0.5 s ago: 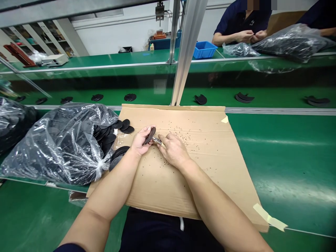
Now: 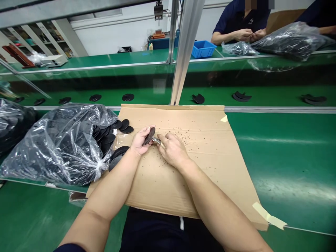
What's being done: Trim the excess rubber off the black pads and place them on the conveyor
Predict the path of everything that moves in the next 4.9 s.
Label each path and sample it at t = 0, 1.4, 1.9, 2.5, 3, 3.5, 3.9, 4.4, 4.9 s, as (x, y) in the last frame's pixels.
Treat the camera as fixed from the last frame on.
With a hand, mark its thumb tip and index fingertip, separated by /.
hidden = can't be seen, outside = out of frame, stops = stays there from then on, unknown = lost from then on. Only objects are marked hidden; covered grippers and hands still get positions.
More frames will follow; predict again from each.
cream-handled cutters: (159, 142) (161, 123) (120, 122) (147, 107) (175, 133) (175, 132) (177, 131) (171, 134) (168, 138)
curved black rubber pad: (149, 136) (166, 124) (166, 126) (167, 128) (165, 131) (160, 132) (160, 134) stops
flat black oval pad: (117, 125) (117, 125) (118, 126) (143, 112) (163, 132) (159, 131) (160, 133) stops
right hand: (159, 144)/(157, 136) (156, 130)/(153, 128) (115, 126)/(120, 122) (136, 114)/(139, 111) (165, 132)/(167, 130) (164, 133)/(166, 131) (162, 135)/(170, 130) (161, 137)/(161, 131) (160, 137)/(158, 134)

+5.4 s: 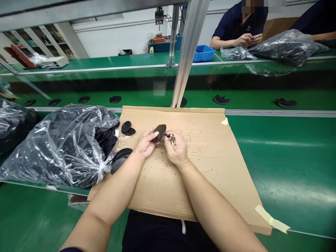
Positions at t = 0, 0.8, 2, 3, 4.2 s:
cream-handled cutters: (172, 139) (182, 134) (183, 131) (164, 140) (170, 136)
curved black rubber pad: (159, 133) (138, 103) stops
curved black rubber pad: (183, 102) (183, 102) (159, 95) (142, 136) (146, 132)
flat black oval pad: (159, 132) (138, 103) stops
left hand: (158, 132)/(157, 129) (173, 101)/(170, 99) (154, 94)/(152, 92) (150, 129)/(146, 125) (151, 130)/(148, 125)
right hand: (166, 137)/(165, 134) (176, 131)/(176, 128) (173, 130)/(179, 125) (161, 142)/(161, 134) (166, 140)/(165, 132)

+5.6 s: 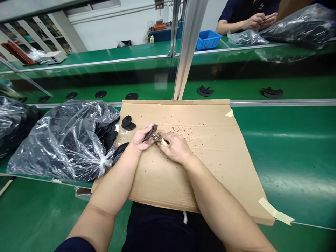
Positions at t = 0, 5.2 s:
curved black rubber pad: (151, 132) (165, 129)
flat black oval pad: (127, 121) (162, 127)
left hand: (154, 125)/(157, 124) (162, 131)/(165, 124)

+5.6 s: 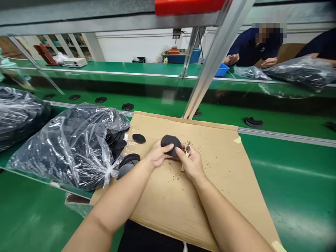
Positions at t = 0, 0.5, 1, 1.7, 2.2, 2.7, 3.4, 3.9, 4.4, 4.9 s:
cream-handled cutters: (187, 150) (184, 157) (184, 156) (195, 149) (193, 151) (196, 150) (191, 146) (180, 149) stops
curved black rubber pad: (171, 146) (170, 148) (169, 147) (160, 136) (142, 105) (137, 101) stops
curved black rubber pad: (197, 113) (197, 113) (197, 113) (197, 113) (197, 113) (197, 113) (169, 138) (165, 139) stops
flat black oval pad: (171, 145) (169, 147) (168, 146) (159, 136) (142, 105) (137, 101) stops
left hand: (175, 145)/(174, 141) (174, 145)/(177, 145) (174, 146)/(175, 145) (167, 137)/(162, 132) (166, 106)/(164, 99) (191, 112)/(187, 107) (170, 137)/(163, 130) (166, 139)/(164, 135) stops
right hand: (177, 148)/(178, 147) (177, 153)/(175, 150) (177, 153)/(174, 149) (187, 146)/(188, 142) (188, 145)/(188, 141) (190, 145)/(191, 141) (185, 145)/(192, 133) (177, 151)/(179, 141) (178, 151)/(178, 141) (180, 152)/(177, 143)

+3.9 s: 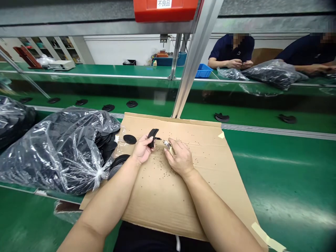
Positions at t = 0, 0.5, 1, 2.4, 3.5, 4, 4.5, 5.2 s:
cream-handled cutters: (169, 146) (167, 145) (168, 146) (162, 152) (178, 144) (129, 137) (144, 124) (179, 145)
curved black rubber pad: (152, 137) (152, 138) (154, 137) (155, 145) (159, 140) (154, 143) (149, 147) (154, 138)
flat black oval pad: (130, 139) (130, 139) (130, 139) (130, 139) (130, 139) (127, 139) (140, 126) (165, 143)
right hand: (166, 148)/(168, 139) (166, 148)/(167, 139) (169, 149)/(166, 141) (162, 155)/(160, 146) (178, 142)/(171, 142) (132, 141)/(130, 137) (141, 128)/(140, 125) (174, 146)/(173, 140)

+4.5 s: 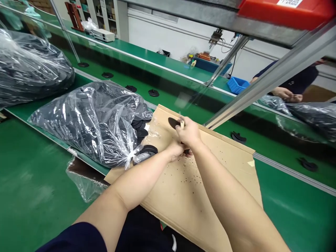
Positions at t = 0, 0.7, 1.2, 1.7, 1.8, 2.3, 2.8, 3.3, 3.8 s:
cream-handled cutters: (182, 124) (213, 158) (211, 157) (211, 157) (214, 158) (215, 158) (209, 160) (209, 158) (215, 159)
curved black rubber pad: (187, 150) (189, 141) (194, 147) (194, 149) (195, 150) (195, 149) (193, 150) (192, 147) (187, 102)
flat black oval pad: (174, 123) (195, 150) (193, 148) (193, 148) (194, 148) (194, 148) (192, 149) (191, 147) (187, 102)
left hand: (194, 143)/(193, 143) (198, 147)/(193, 141) (203, 153)/(196, 142) (202, 153)/(197, 146) (203, 154)/(198, 147) (201, 152)/(198, 146) (191, 147)/(195, 149) (194, 147)/(192, 144) (195, 109)/(195, 99)
right hand: (178, 126)/(177, 123) (207, 157)/(208, 151) (203, 154)/(203, 152) (202, 153)/(203, 153) (203, 154)/(205, 152) (204, 154)/(206, 152) (202, 156)/(201, 153) (203, 155)/(203, 152) (210, 154)/(210, 152)

